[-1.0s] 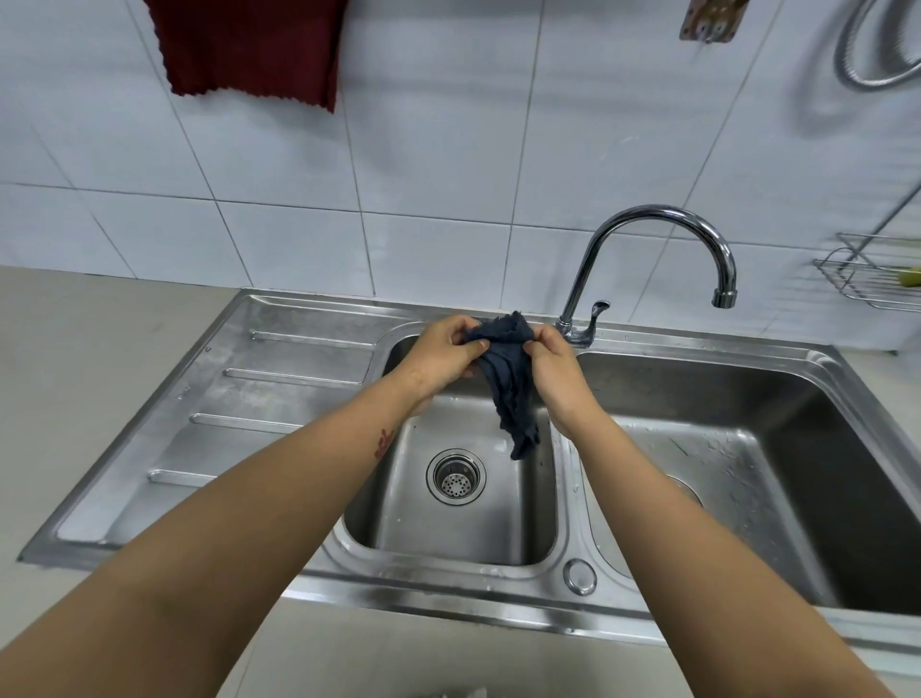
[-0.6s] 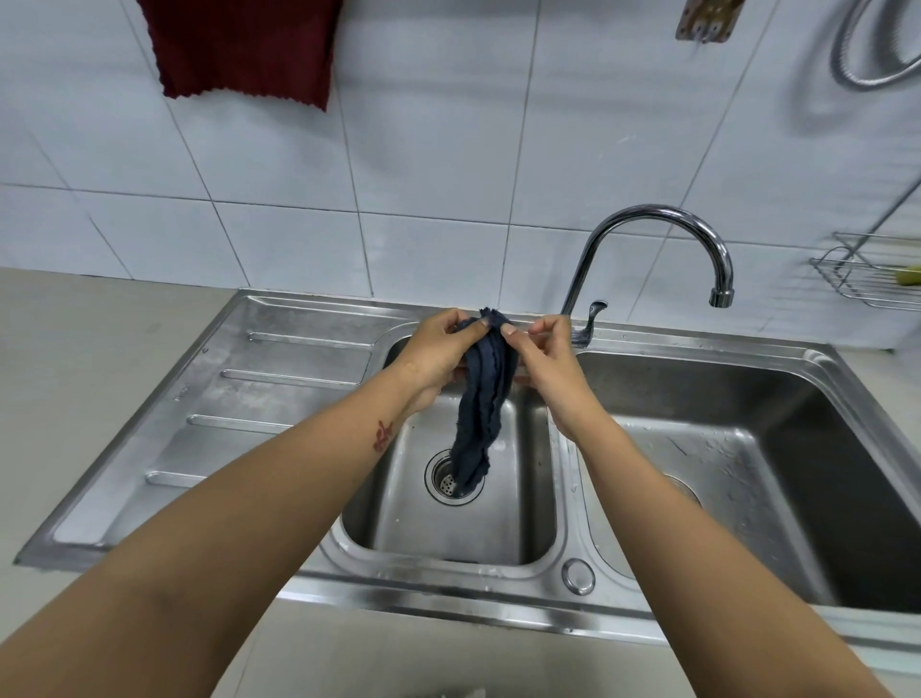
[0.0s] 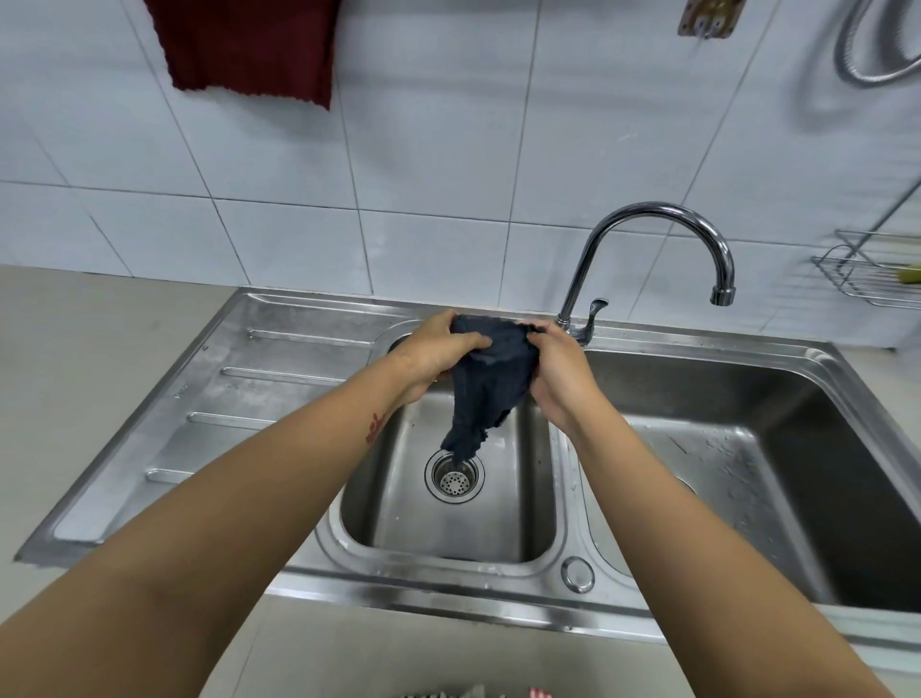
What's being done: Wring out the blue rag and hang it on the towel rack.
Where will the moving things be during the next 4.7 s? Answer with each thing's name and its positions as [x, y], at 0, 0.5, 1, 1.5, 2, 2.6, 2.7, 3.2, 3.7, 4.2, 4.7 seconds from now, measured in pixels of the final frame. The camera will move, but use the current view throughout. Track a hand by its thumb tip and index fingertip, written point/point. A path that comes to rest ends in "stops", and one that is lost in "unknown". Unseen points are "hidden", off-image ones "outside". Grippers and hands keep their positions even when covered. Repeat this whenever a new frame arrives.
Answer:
dark blue rag: [489, 374] [505, 380] [490, 362] [514, 326] [480, 350] [508, 359] [498, 372] [488, 330] [409, 196] outside [419, 1]
left hand: [490, 338]/[482, 333] [439, 372]/[454, 375] [426, 348]/[423, 351] [405, 252]/[409, 252] [398, 291]/[391, 294] [406, 283]/[386, 293] [405, 276]/[387, 286] [368, 238]/[351, 254] [299, 70]/[295, 86] outside outside
right hand: [525, 335]/[513, 327] [535, 318]/[528, 321] [578, 316]/[579, 314] [634, 279]/[625, 278] [589, 316]/[586, 321] [623, 304]/[624, 313] [625, 298]/[626, 305] [610, 263]/[617, 279] [570, 95]/[562, 117] outside outside

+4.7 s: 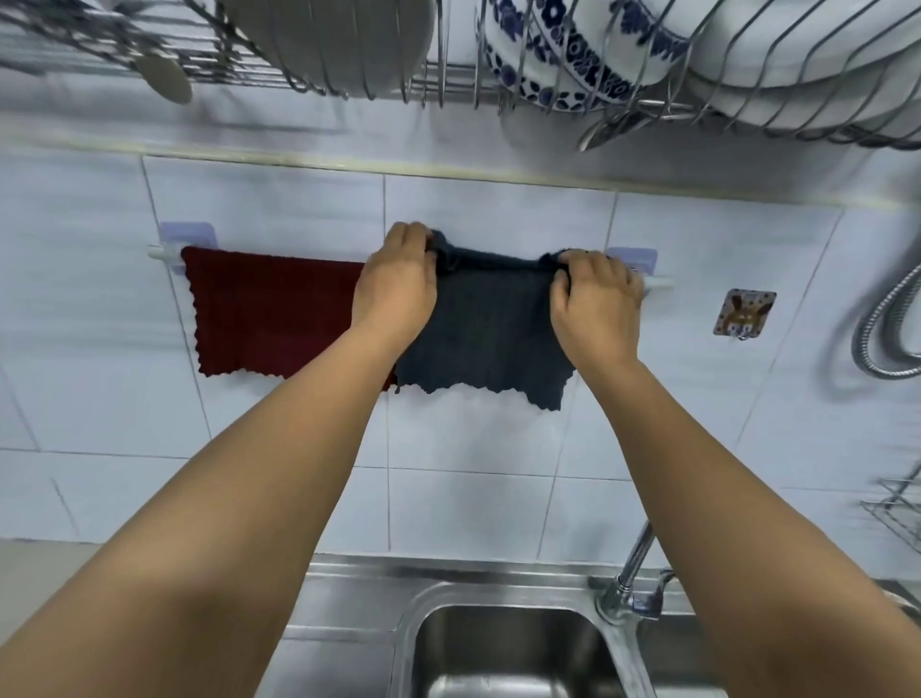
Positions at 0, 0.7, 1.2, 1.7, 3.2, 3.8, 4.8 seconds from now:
dark blue rag: [489, 317] [491, 324] [496, 324] [499, 328] [508, 332] stops
left hand: [427, 247]/[426, 243] [460, 256]/[436, 269] [447, 265]/[437, 261] [440, 289]/[434, 262] [433, 366]/[431, 363] [414, 373]/[414, 371] [404, 372]/[401, 365]
right hand: [568, 269]/[567, 262] [546, 257]/[563, 276] [570, 261]/[582, 275] [573, 284]/[573, 273] [584, 374]/[587, 370] [610, 384]/[600, 380] [618, 376]/[622, 393]

